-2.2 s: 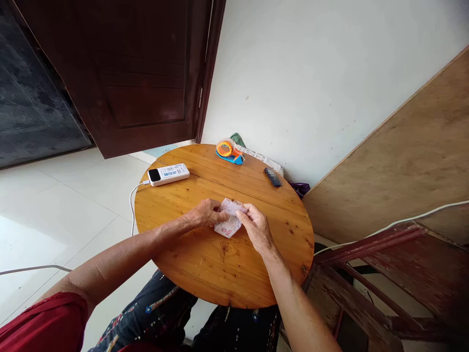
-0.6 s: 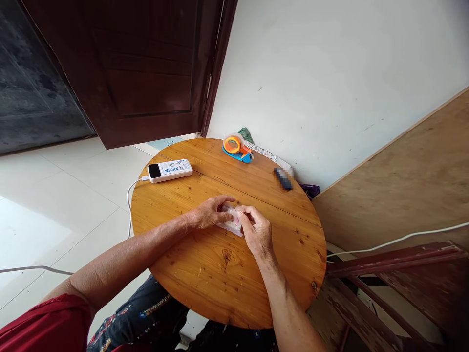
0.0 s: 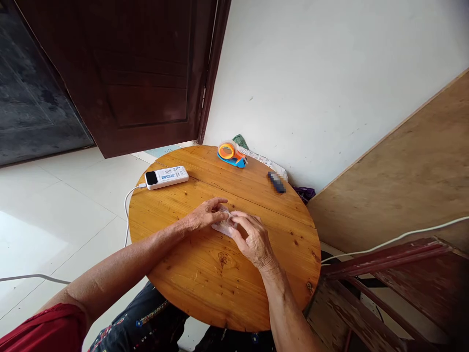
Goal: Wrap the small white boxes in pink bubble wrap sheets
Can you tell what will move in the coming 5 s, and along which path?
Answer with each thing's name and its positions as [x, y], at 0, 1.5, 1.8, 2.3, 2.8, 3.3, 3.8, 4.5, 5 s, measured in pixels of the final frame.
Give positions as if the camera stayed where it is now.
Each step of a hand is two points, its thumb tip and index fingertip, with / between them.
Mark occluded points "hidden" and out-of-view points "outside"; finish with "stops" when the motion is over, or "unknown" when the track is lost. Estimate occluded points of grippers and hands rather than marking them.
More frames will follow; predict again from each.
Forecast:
pink bubble wrap sheet: [224, 222] [228, 222] [226, 223] [226, 222] [226, 224] [227, 225] [229, 223] [226, 231] [223, 232]
small white box with red logo: [224, 224] [229, 222] [228, 222] [227, 222] [227, 223] [228, 224] [229, 227] [217, 249] [219, 244]
left hand: [229, 216]/[229, 203] [233, 221]/[234, 202] [227, 212]/[227, 194] [217, 203]/[217, 197] [223, 213]/[221, 211] [223, 219]/[225, 213] [232, 226]/[226, 194] [231, 217]/[233, 208] [226, 213]/[231, 202]
right hand: [233, 228]/[228, 221] [231, 228]/[229, 218] [235, 226]/[235, 214] [247, 219]/[244, 212] [238, 226]/[234, 221] [238, 218]/[234, 222] [243, 214]/[240, 217] [247, 185]/[245, 188] [226, 209]/[234, 208]

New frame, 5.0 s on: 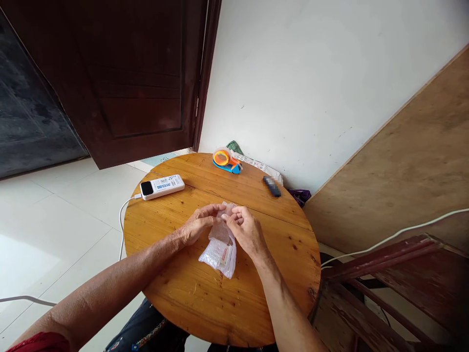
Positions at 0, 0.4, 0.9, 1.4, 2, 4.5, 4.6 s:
pink bubble wrap sheet: [221, 241] [226, 233] [227, 235] [223, 228] [222, 227] [214, 242] [219, 240]
small white box with red logo: [218, 253] [218, 250] [217, 247] [220, 244] [220, 237] stops
left hand: [223, 220]/[227, 209] [216, 208]/[222, 204] [226, 223]/[218, 209] [207, 202]/[199, 204] [201, 205]/[200, 189] unknown
right hand: [222, 216]/[230, 215] [248, 209]/[248, 216] [242, 211]/[237, 211] [254, 208]/[253, 215] [247, 217]/[253, 205] [250, 220]/[252, 210] [250, 219]/[252, 210]

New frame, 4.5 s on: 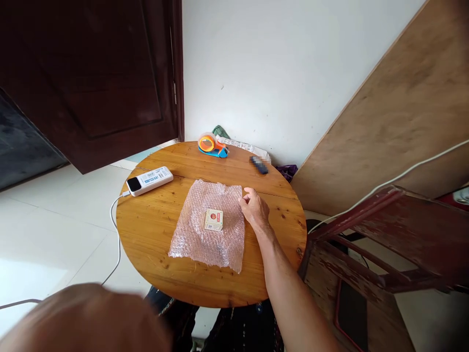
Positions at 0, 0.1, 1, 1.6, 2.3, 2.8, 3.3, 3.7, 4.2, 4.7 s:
pink bubble wrap sheet: [210, 224] [215, 221] [202, 219] [211, 219] [212, 221] [216, 217] stops
small white box with red logo: [214, 220] [214, 220] [216, 219] [218, 219] [271, 217] [271, 217] [271, 217] [272, 216] [219, 209] [219, 212]
right hand: [242, 198]/[243, 189] [241, 198]/[243, 188] [200, 212]/[194, 208] [224, 227]/[220, 212] [238, 223]/[228, 210] [230, 225]/[226, 208] [237, 218]/[226, 211] [268, 214]/[275, 202] [219, 211]/[216, 197] [222, 218]/[219, 201]

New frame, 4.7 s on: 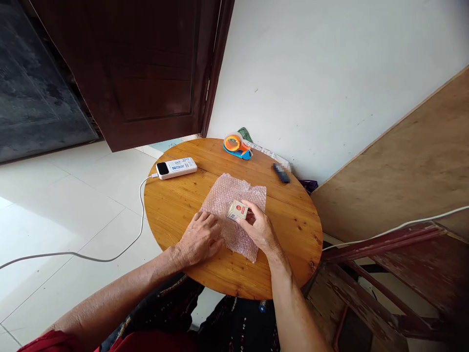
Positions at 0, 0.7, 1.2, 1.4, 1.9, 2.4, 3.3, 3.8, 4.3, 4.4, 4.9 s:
pink bubble wrap sheet: [233, 215] [233, 215] [234, 211] [237, 205] [240, 201] [243, 207] [239, 201] [237, 200] [247, 199] [249, 199] [251, 212]
left hand: [221, 238]/[220, 231] [206, 241]/[215, 227] [205, 235]/[216, 228] [217, 239]/[224, 224] [232, 211]/[232, 213] [235, 213]/[232, 211] [213, 200]/[220, 193] [210, 206]/[207, 201] unknown
right hand: [239, 217]/[238, 200] [243, 217]/[245, 200] [246, 248]/[236, 241] [251, 235]/[243, 233] [254, 216]/[252, 220] [251, 216]/[251, 222] [236, 222]/[230, 213] [234, 218]/[230, 212] [233, 216]/[231, 196] [231, 216]/[233, 193] [267, 233]/[273, 220]

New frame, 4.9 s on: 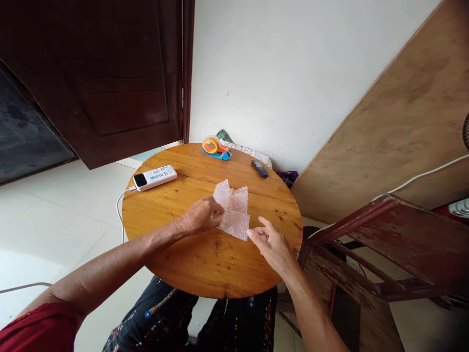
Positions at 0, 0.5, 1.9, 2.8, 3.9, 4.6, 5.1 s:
pink bubble wrap sheet: [232, 210] [229, 209] [223, 202] [225, 207] [225, 220] [223, 216] [224, 213]
left hand: [217, 217]/[222, 218] [219, 221]/[225, 215] [226, 225]/[228, 208] [222, 228]/[232, 208] [222, 225]/[220, 201] [222, 223]/[224, 210] [226, 220]/[219, 193]
right hand: [249, 228]/[256, 215] [237, 217]/[245, 201] [234, 225]/[225, 201] [223, 204]/[226, 200] [232, 226]/[228, 222] [228, 215]/[232, 225] [228, 207]/[225, 211]

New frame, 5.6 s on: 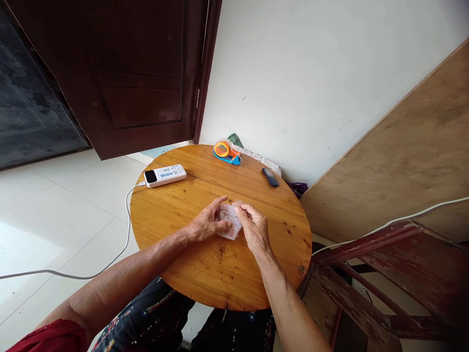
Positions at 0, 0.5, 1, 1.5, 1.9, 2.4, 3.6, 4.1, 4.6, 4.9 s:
left hand: [234, 225]/[229, 197] [230, 211]/[226, 197] [226, 216]/[227, 197] [226, 212]/[227, 196] [222, 215]/[227, 208] [223, 217]/[228, 214] [225, 217]/[227, 214] [216, 212]/[223, 209] [222, 219]/[229, 216] [213, 208]/[218, 202]
right hand: [236, 208]/[232, 207] [234, 203]/[231, 208] [234, 204]/[230, 205] [230, 216]/[225, 208] [230, 216]/[226, 212] [231, 216]/[229, 219] [239, 214]/[233, 216] [246, 211]/[240, 209] [238, 215]/[230, 213] [252, 209]/[247, 210]

